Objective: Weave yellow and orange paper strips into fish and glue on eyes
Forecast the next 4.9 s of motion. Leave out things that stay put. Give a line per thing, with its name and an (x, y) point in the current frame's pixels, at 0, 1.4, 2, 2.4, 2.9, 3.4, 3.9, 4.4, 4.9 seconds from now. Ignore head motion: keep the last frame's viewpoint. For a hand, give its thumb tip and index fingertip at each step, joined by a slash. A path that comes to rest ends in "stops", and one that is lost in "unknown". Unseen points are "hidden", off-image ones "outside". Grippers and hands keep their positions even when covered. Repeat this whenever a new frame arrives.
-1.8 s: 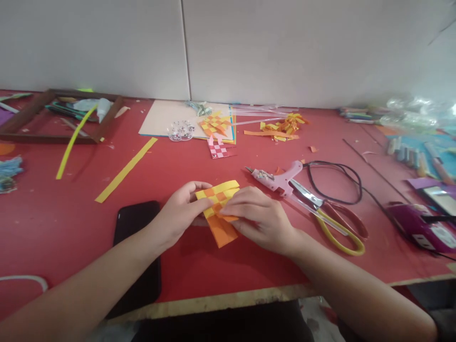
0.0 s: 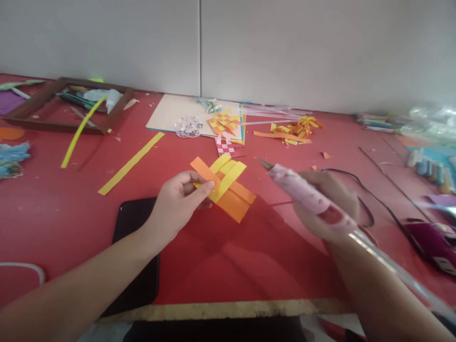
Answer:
yellow and orange woven paper piece: (224, 187) (222, 185) (222, 183) (221, 180) (226, 189) (245, 200) (242, 210) (230, 200) (200, 171)
pink hot glue gun: (308, 196) (271, 215) (271, 216) (310, 193) (287, 187) (290, 188) stops
left hand: (216, 181)/(205, 186) (215, 187)/(208, 188) (217, 188)/(209, 189) (204, 172)/(199, 179) (219, 188)/(207, 171) (237, 213)/(229, 206) (245, 227)/(237, 211) (237, 215)/(233, 201) (207, 174)/(202, 171)
right hand: (288, 198)/(290, 183) (272, 213)/(272, 211) (271, 214)/(271, 211) (300, 191)/(300, 185) (309, 187)/(291, 174) (239, 222)/(231, 210) (236, 229)/(232, 230) (241, 211)/(247, 220) (298, 176)/(298, 156)

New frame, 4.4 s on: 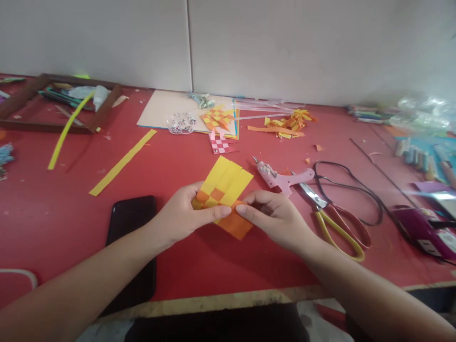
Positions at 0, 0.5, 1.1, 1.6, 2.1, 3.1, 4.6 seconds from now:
yellow and orange woven paper piece: (224, 195) (193, 167) (203, 175) (208, 180) (217, 188) (229, 185) (230, 203)
pink hot glue gun: (282, 180) (282, 180) (281, 173) (286, 161) stops
left hand: (231, 210)/(227, 196) (200, 170)/(196, 168) (211, 177)/(207, 174) (215, 185)/(209, 176) (222, 196)/(215, 179) (224, 197)/(215, 180) (228, 204)/(224, 181)
right hand: (235, 205)/(242, 214) (291, 169)/(291, 149) (305, 178)/(283, 164) (302, 160)/(281, 147) (227, 197)/(232, 199) (227, 201)/(222, 194) (235, 213)/(248, 212)

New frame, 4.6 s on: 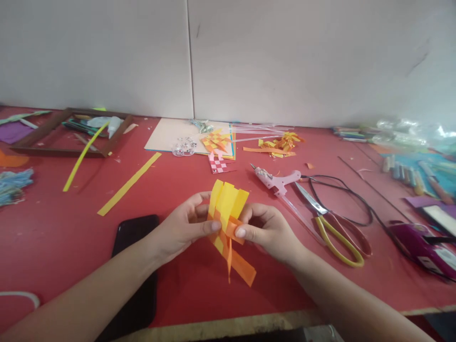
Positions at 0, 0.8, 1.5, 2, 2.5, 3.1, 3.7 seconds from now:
yellow and orange woven paper piece: (228, 221) (220, 211) (221, 208) (216, 217) (223, 213) (230, 213) (228, 215)
left hand: (226, 222)/(223, 200) (224, 220)/(217, 201) (222, 217)/(217, 201) (222, 226)/(199, 195) (227, 230)/(199, 192) (214, 223)/(188, 217) (216, 232)/(218, 211)
right hand: (233, 231)/(245, 230) (232, 225)/(236, 219) (233, 220)/(235, 216) (236, 225)/(229, 228) (238, 222)/(231, 224) (245, 222)/(236, 226) (239, 230)/(233, 233)

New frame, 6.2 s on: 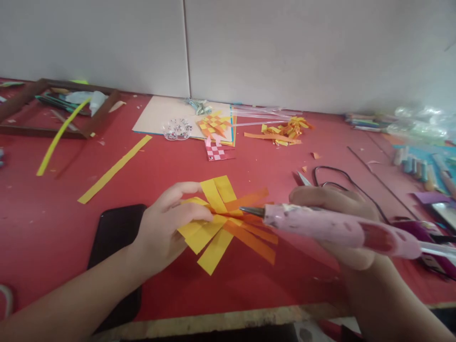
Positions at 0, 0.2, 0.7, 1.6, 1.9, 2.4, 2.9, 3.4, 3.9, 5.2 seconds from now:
yellow and orange woven paper piece: (222, 221) (222, 226) (219, 227) (220, 224) (220, 216) (219, 211) (219, 211) (218, 221) (218, 216) (219, 183)
pink hot glue gun: (335, 229) (308, 238) (284, 240) (281, 241) (287, 238) (299, 235) (312, 237) (308, 238) (298, 235) (279, 181)
left hand: (212, 222)/(212, 222) (211, 222)/(211, 223) (207, 221)/(212, 229) (206, 219)/(212, 229) (204, 216)/(209, 228) (202, 215)/(206, 225) (197, 213)/(205, 225) (197, 215)/(202, 227) (191, 215)/(201, 228) (206, 192)/(190, 175)
right hand: (308, 219)/(294, 216) (294, 225)/(286, 220) (281, 223)/(273, 223) (278, 220)/(278, 227) (284, 217)/(284, 226) (295, 214)/(295, 222) (300, 210)/(303, 221) (301, 216)/(304, 225) (295, 218)/(288, 218) (281, 208)/(281, 210)

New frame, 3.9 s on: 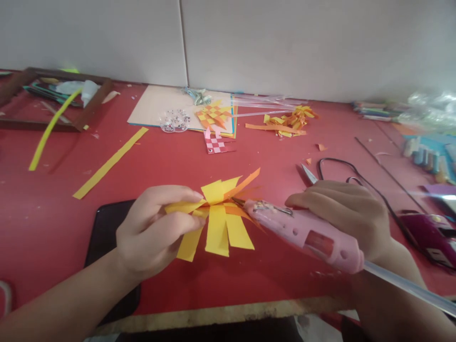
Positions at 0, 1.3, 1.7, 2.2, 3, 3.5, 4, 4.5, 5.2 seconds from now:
yellow and orange woven paper piece: (217, 211) (218, 176) (238, 199) (236, 225) (239, 244) (239, 225) (233, 205) (231, 228) (227, 218)
pink hot glue gun: (303, 232) (283, 173) stops
left hand: (189, 210)/(199, 225) (204, 186)/(187, 168) (226, 212)/(222, 193) (233, 231)/(220, 231) (230, 236)/(226, 241) (238, 244)/(232, 221) (222, 212)/(213, 213) (223, 221)/(222, 226) (229, 226)/(229, 214)
right hand: (299, 213)/(292, 213) (284, 202)/(284, 204) (232, 216)/(225, 206) (238, 226)/(237, 225) (239, 248)/(235, 240) (237, 231)/(240, 235) (239, 211)/(237, 204) (244, 221)/(237, 226) (245, 207)/(254, 218)

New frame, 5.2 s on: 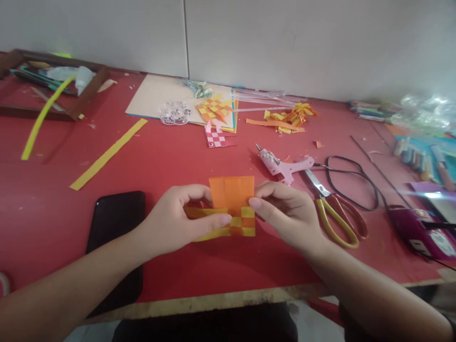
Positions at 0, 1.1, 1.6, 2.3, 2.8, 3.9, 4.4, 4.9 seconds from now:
yellow and orange woven paper piece: (229, 209) (225, 217) (232, 220) (234, 221) (229, 215) (222, 202) (216, 200) (209, 192)
left hand: (232, 217)/(231, 206) (226, 205)/(226, 197) (228, 225)/(223, 216) (216, 213)/(218, 212) (214, 206)/(213, 203) (211, 184)/(206, 195) (202, 173)/(199, 184) (195, 167)/(194, 176)
right hand: (247, 199)/(255, 209) (241, 205)/(246, 208) (250, 209)/(252, 217) (254, 226)/(240, 230) (250, 223)/(243, 214) (301, 166)/(297, 150) (295, 171)/(279, 158) unknown

